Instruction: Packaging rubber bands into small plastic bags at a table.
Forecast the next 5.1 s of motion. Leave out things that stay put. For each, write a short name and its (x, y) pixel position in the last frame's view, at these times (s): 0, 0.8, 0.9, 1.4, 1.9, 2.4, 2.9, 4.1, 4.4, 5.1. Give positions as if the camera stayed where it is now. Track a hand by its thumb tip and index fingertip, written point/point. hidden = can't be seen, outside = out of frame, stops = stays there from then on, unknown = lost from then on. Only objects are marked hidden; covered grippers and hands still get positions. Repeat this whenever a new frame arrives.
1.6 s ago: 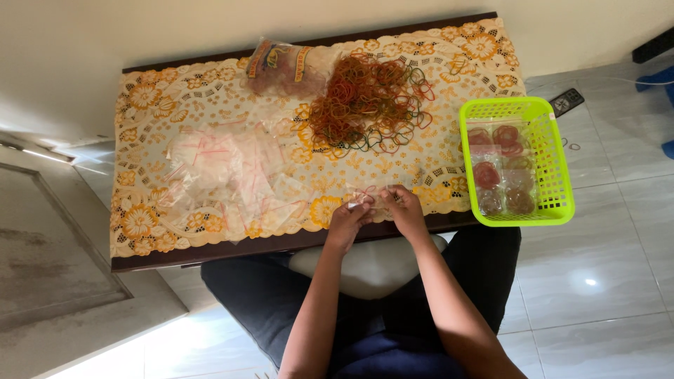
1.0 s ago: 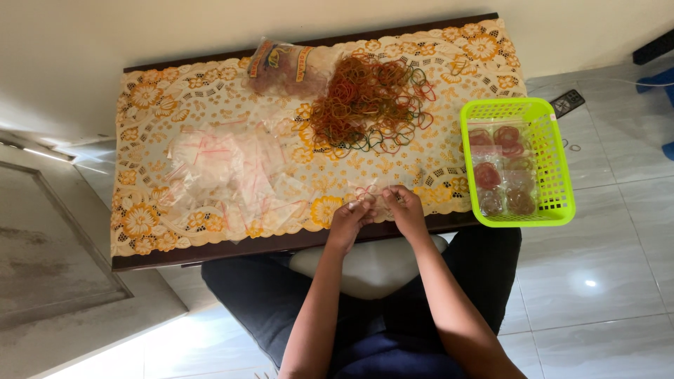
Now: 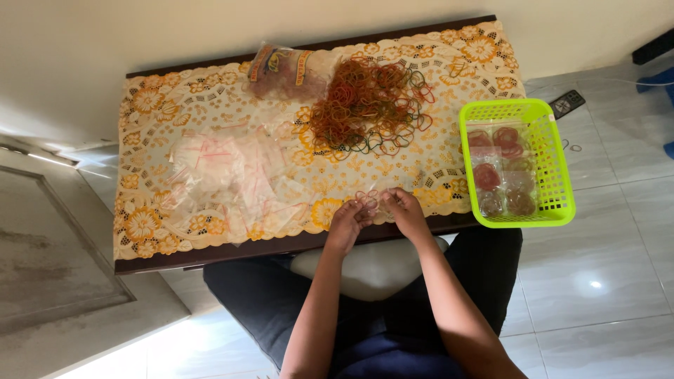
small clear zip bag with red rubber bands: (369, 203) (369, 203) (369, 205) (373, 204) (395, 202) (371, 218) (369, 214) (365, 223) (364, 224) (370, 169)
left hand: (361, 201)/(361, 205) (361, 202)/(360, 206) (364, 203)/(361, 206) (364, 204)/(361, 206) (336, 197)/(360, 199) (330, 196)/(356, 198) (350, 195)/(380, 204) (358, 199)/(375, 215) (363, 199)/(376, 218) (352, 151)/(387, 151)
right hand: (386, 189)/(380, 202) (384, 192)/(379, 199) (386, 192)/(380, 199) (390, 192)/(388, 202) (410, 183)/(402, 194) (383, 205)/(381, 210) (378, 201)/(379, 200) (368, 211)/(368, 210) (366, 214)/(366, 211) (406, 152)/(409, 143)

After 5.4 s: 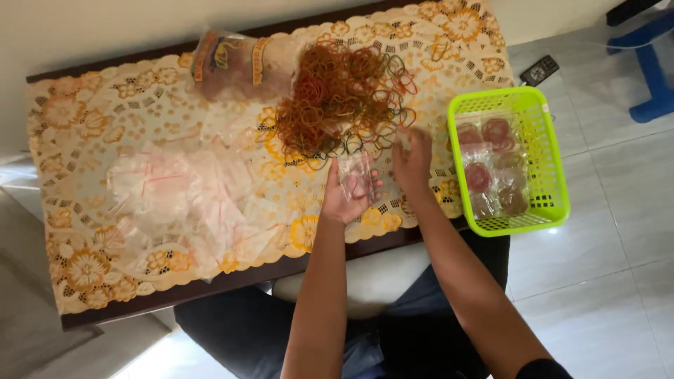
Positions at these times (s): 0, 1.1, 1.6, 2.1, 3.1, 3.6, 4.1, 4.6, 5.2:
small clear zip bag with red rubber bands: (355, 177) (355, 178) (355, 178) (354, 177) (353, 177) (355, 172) (341, 195) (343, 224) (342, 225)
red rubber band: hidden hidden hidden (393, 97) (394, 103) (400, 102) (378, 173) (365, 206) (367, 205)
left hand: (333, 160)/(371, 158) (331, 159)/(370, 156) (332, 159)/(370, 157) (333, 158)/(370, 156) (333, 157)/(371, 156) (334, 154)/(372, 153) (316, 180)/(353, 170) (320, 207)/(358, 208) (318, 207)/(361, 201)
right hand: (397, 137)/(400, 129) (385, 103)/(382, 95) (383, 104)/(383, 101) (386, 101)/(388, 98) (390, 100)/(396, 102) (404, 95)/(402, 94) (391, 173)/(389, 175) (374, 202)/(374, 202) (376, 199)/(374, 201)

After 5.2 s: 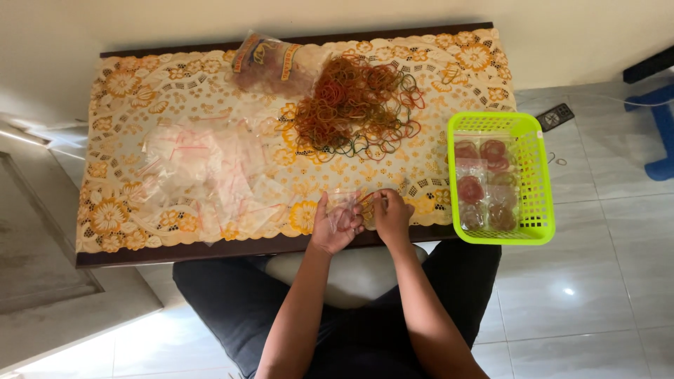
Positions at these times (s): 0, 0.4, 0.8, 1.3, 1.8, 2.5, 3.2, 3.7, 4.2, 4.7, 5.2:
small clear zip bag with red rubber bands: (341, 212) (345, 209) (346, 211) (346, 213) (344, 214) (346, 214) (349, 215) (351, 219) (348, 221) (345, 229) (345, 223)
red rubber band: (366, 198) (371, 202) (370, 203) (371, 218) (365, 216) (385, 207) (385, 186) (348, 199) (346, 205) hidden hidden
left hand: (322, 192)/(361, 193) (326, 192)/(363, 193) (325, 192)/(362, 194) (328, 194)/(361, 196) (327, 193)/(363, 196) (332, 194)/(364, 200) (335, 195)/(368, 203) (340, 198)/(365, 208) (345, 203)/(363, 206) stops
right hand: (376, 193)/(374, 196) (382, 194)/(378, 201) (383, 197)/(377, 205) (379, 219)/(376, 229) (370, 227)/(369, 233) (381, 207)/(380, 204) (386, 190)/(388, 186) (351, 203)/(358, 202) (342, 217)/(350, 212) (344, 225)/(352, 226) (332, 241)/(356, 232)

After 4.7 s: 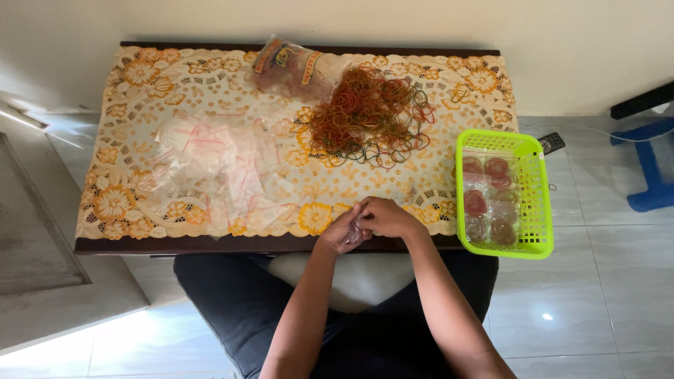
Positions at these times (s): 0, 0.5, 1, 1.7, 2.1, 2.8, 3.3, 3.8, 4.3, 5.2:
small clear zip bag with red rubber bands: (355, 231) (357, 224) (360, 213) (378, 212) (383, 214) (377, 210) (374, 210) stops
left hand: (359, 202)/(371, 211) (359, 200)/(374, 212) (342, 193)/(373, 212) (380, 217)/(377, 216) (378, 215)/(375, 218) (377, 214)/(375, 213) (381, 216)/(378, 213) stops
right hand: (356, 226)/(362, 228) (345, 240)/(367, 234) (362, 204)/(359, 209) (399, 205)/(391, 196) (412, 201)/(388, 194) (401, 209)/(392, 204) (392, 212)/(385, 205) (382, 216)/(377, 204) (392, 214)/(381, 205) (386, 214)/(378, 209)

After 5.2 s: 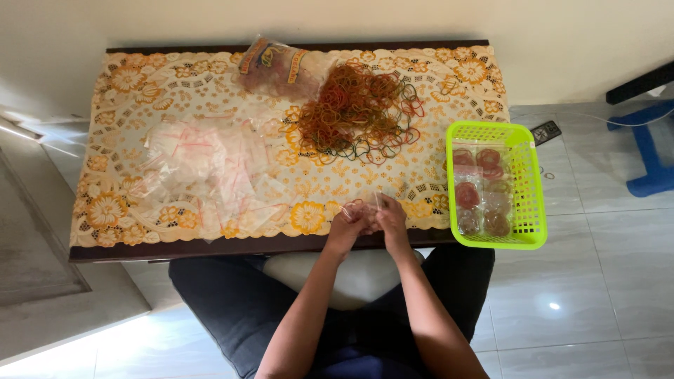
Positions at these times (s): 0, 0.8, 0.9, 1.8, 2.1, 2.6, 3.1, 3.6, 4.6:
left hand: (373, 217)/(370, 210) (375, 218)/(373, 213) (376, 218)/(376, 213) (357, 196)/(377, 221) (347, 194)/(378, 210) (338, 179)/(371, 183) stops
right hand: (377, 211)/(369, 206) (376, 206)/(373, 204) (381, 203)/(381, 205) (372, 210)/(366, 215) (377, 199)/(372, 196) (418, 131)/(425, 119) (416, 137)/(417, 133) (409, 127)/(409, 126) (400, 133)/(405, 131)

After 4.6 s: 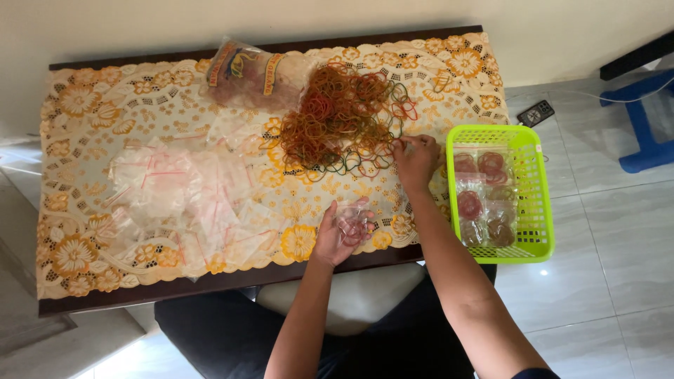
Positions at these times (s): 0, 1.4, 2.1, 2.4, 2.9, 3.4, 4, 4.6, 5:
small clear zip bag with red rubber bands: (354, 223) (344, 256) (346, 254) (342, 257) (343, 259) (351, 259) (359, 256) (354, 266) (354, 270)
red rubber band: (399, 146) (375, 241) (379, 242) (371, 254) (366, 258) (409, 221) (389, 227) (360, 248) hidden
left hand: (333, 202)/(367, 201) (322, 231)/(365, 231) (326, 230)/(365, 227) (316, 233)/(359, 224) (314, 233)/(361, 226) (330, 232)/(374, 236) (350, 237)/(377, 245) (357, 240)/(380, 242) (354, 239)/(376, 249)
right hand: (396, 143)/(401, 141) (378, 237)/(381, 232) (392, 233)/(385, 230) (375, 249)/(369, 255) (367, 267)/(364, 268) (403, 228)/(401, 228) (383, 235)/(381, 235) (359, 264)/(362, 257) (359, 265)/(368, 282)

